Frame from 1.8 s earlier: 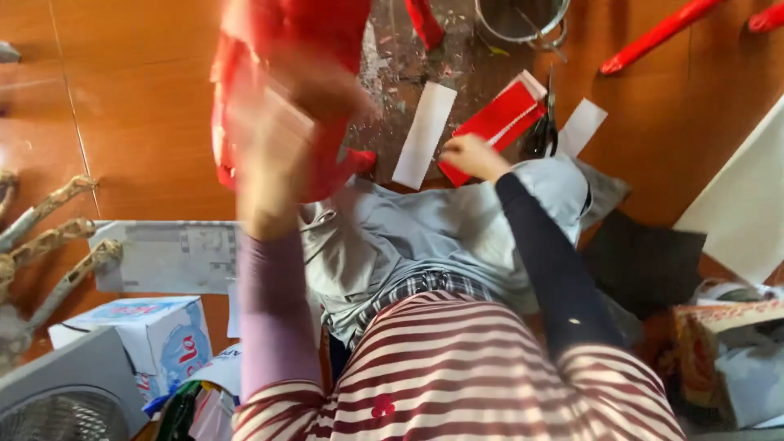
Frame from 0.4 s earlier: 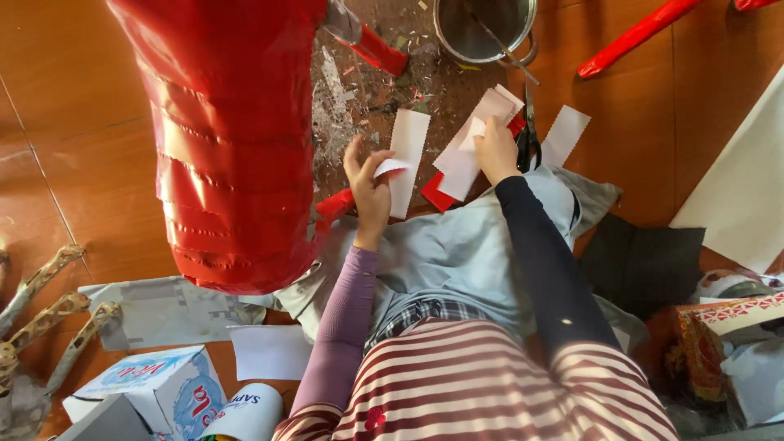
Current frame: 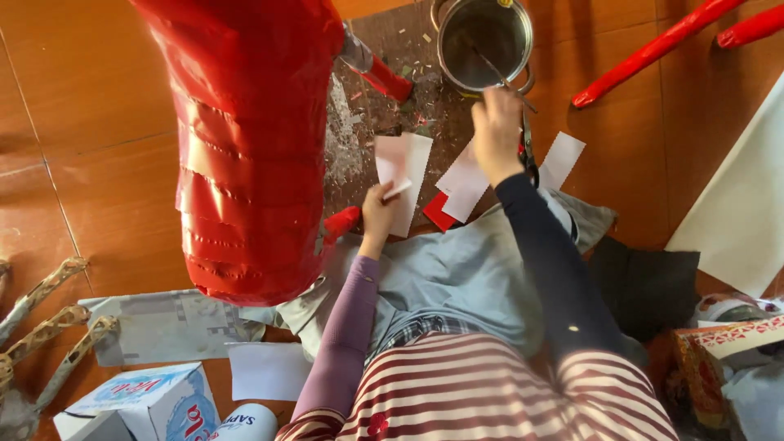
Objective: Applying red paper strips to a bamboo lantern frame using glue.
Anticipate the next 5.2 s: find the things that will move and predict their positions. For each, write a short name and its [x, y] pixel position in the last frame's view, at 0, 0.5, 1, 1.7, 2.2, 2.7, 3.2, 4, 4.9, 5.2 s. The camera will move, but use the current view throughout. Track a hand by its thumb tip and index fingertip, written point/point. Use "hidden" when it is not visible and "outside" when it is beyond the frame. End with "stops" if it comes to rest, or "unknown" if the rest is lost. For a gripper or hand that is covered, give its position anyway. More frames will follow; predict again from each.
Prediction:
red paper-covered bamboo horse frame: [255, 129] [255, 129] [255, 129] [255, 129] [255, 129] [255, 129] [255, 129] [255, 129] [224, 105] [226, 103]
thin glue brush: [496, 71] [460, 101] [408, 161] [400, 224] [410, 205] [396, 166] [447, 74] stops
red paper strip with white back: [392, 164] [379, 187] [389, 185] [399, 184] [393, 181] [391, 180] [389, 189] [340, 163] outside outside
left hand: [392, 193]/[391, 180] [393, 206]/[368, 189] [393, 207]/[368, 185] [397, 194]/[402, 186] [388, 196]/[395, 190] [390, 198]/[396, 192] [372, 184]/[390, 176] [309, 194]/[293, 171] outside outside
right hand: [476, 112]/[476, 101] [478, 137]/[478, 119] [448, 184]/[439, 177] [439, 240]/[430, 229] [446, 233]/[435, 216] [427, 192]/[416, 176] [431, 149]/[400, 137] [386, 162]/[367, 145] outside outside

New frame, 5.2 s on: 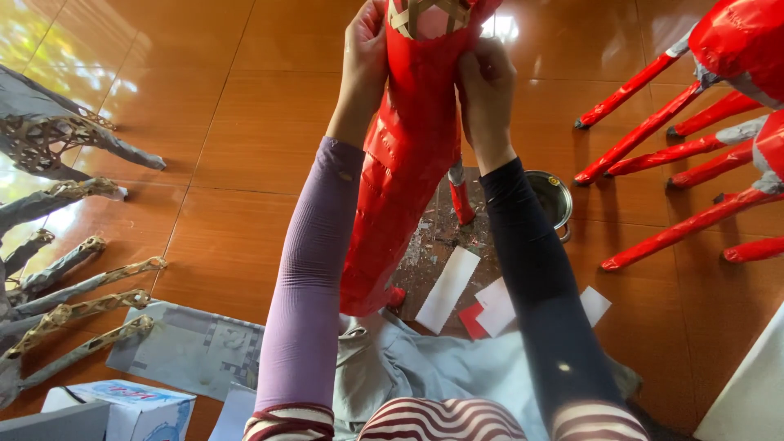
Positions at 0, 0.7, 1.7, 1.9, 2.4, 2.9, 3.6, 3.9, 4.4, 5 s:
red paper-covered bamboo horse frame: [407, 165] [400, 161] [396, 178] stops
thin glue brush: [525, 210] [525, 210] [525, 210] [525, 210] [525, 210] [525, 210] [519, 229] [521, 226] [476, 280] [463, 301]
red paper strip with white back: hidden hidden hidden hidden [507, 286] [460, 264] [447, 257] [445, 277] [454, 291] [460, 308]
left hand: [397, 8]/[407, 4] [399, 19]/[401, 10] [354, 97]/[369, 78] [359, 156]/[375, 140] [452, 324]/[456, 319] [455, 293]/[463, 280] [446, 269]/[454, 266] [442, 281]/[452, 279] [449, 298]/[458, 294] [451, 305]/[446, 298]
right hand: [465, 56]/[463, 49] [461, 63]/[475, 33] [458, 122]/[461, 127] [463, 235]/[473, 231] [502, 299]/[507, 300] [497, 265]/[499, 259] [523, 249]/[530, 233] [534, 257]/[525, 252] [497, 307]/[491, 293] [490, 326]/[481, 315]

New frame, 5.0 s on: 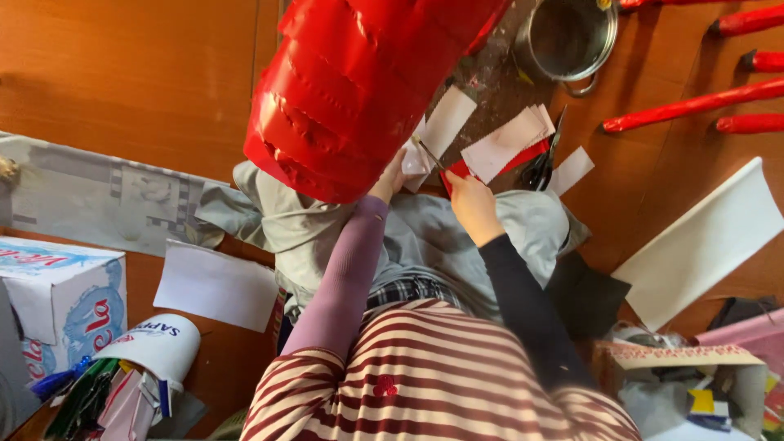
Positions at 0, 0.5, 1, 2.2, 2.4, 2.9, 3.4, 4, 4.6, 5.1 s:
red paper-covered bamboo horse frame: [358, 80] [358, 80] [358, 80] [358, 80] [358, 80] [358, 80] [358, 80] outside outside outside
thin glue brush: [434, 159] [457, 178] [434, 127] [572, 70] stops
red paper strip with white back: [415, 149] [414, 138] [413, 136] [433, 145] [453, 140] [516, 112] hidden outside outside outside
left hand: [407, 146]/[400, 135] [402, 139]/[390, 130] [403, 148]/[410, 144] [420, 133]/[438, 137] [422, 122]/[423, 115] [476, 119]/[493, 104] unknown
right hand: [456, 185]/[447, 172] [477, 209]/[469, 193] [451, 160]/[442, 138] [467, 169]/[447, 153] [463, 168]/[464, 158] [521, 123]/[548, 71] outside unknown

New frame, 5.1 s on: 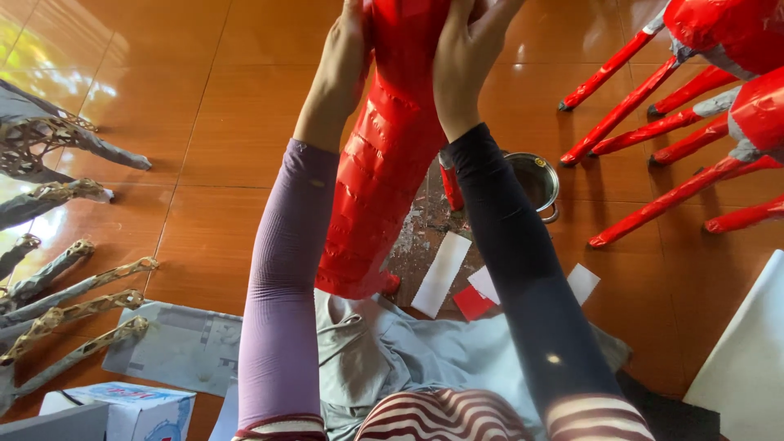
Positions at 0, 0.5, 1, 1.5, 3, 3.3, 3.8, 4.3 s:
red paper-covered bamboo horse frame: [380, 159] [385, 187] stops
thin glue brush: [530, 214] [530, 214] [530, 214] [530, 214] [444, 258] [459, 324] [466, 303] [455, 256]
left hand: outside/[387, 17] [303, 151]/[340, 159] [419, 318]/[424, 317] [432, 293]/[437, 296] [436, 304]/[444, 305] stops
right hand: outside [468, 260]/[470, 256] [430, 295]/[428, 289] [464, 280]/[471, 277] [466, 291]/[456, 274] [486, 352]/[481, 344] [492, 344]/[485, 326] [471, 291]/[461, 271]

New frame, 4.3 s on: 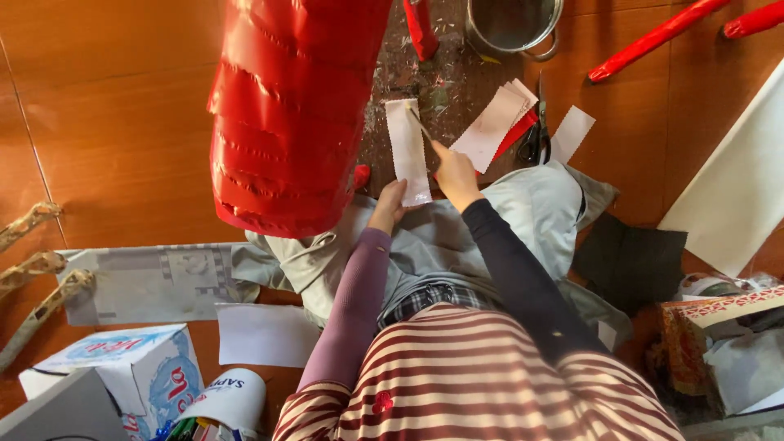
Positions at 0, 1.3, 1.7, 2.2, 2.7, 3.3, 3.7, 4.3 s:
red paper-covered bamboo horse frame: [294, 98] [294, 98] [294, 98] [294, 98] [294, 98] [273, 121] [281, 104] [282, 86]
thin glue brush: [424, 129] [491, 45] stops
red paper strip with white back: [408, 152] [439, 147] [449, 86] hidden outside outside outside outside
left hand: [406, 177]/[415, 174] [409, 141]/[399, 111] [394, 98]/[400, 85] unknown
right hand: [445, 163]/[432, 141] [446, 158]/[444, 151] [440, 119]/[442, 46] unknown

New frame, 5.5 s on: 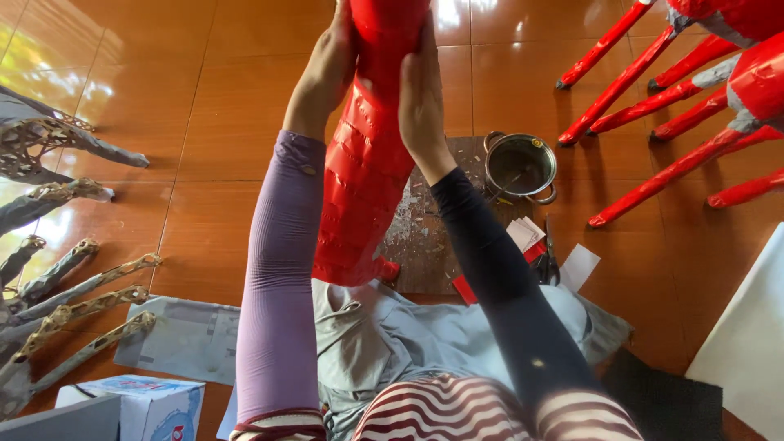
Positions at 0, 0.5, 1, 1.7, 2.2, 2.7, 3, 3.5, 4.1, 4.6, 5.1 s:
red paper-covered bamboo horse frame: [371, 141] [368, 156] [374, 129] [408, 130] [402, 140] [367, 167] [353, 157] stops
stack of red-and-white paper strips: [521, 240] [521, 240] [521, 240] [521, 240] [521, 240] [521, 240] [521, 240] [534, 187] [539, 164] [499, 227] [502, 223]
left hand: outside/[383, 1] [293, 240]/[297, 243] [336, 234]/[334, 213] [388, 220]/[373, 211] [380, 202]/[373, 198] [371, 250]/[366, 239] [379, 274]/[376, 261] [400, 279]/[400, 268] [435, 300]/[438, 281] [429, 308]/[424, 301] [416, 304]/[420, 299]
right hand: [413, 57]/[429, 13] [450, 154]/[456, 107] [444, 175]/[451, 164] [454, 185]/[468, 163] [449, 198]/[455, 179] [443, 289]/[448, 278] [431, 294]/[434, 284] [452, 283]/[455, 281] [446, 284]/[448, 282] [520, 255]/[521, 252] [533, 248]/[538, 247]

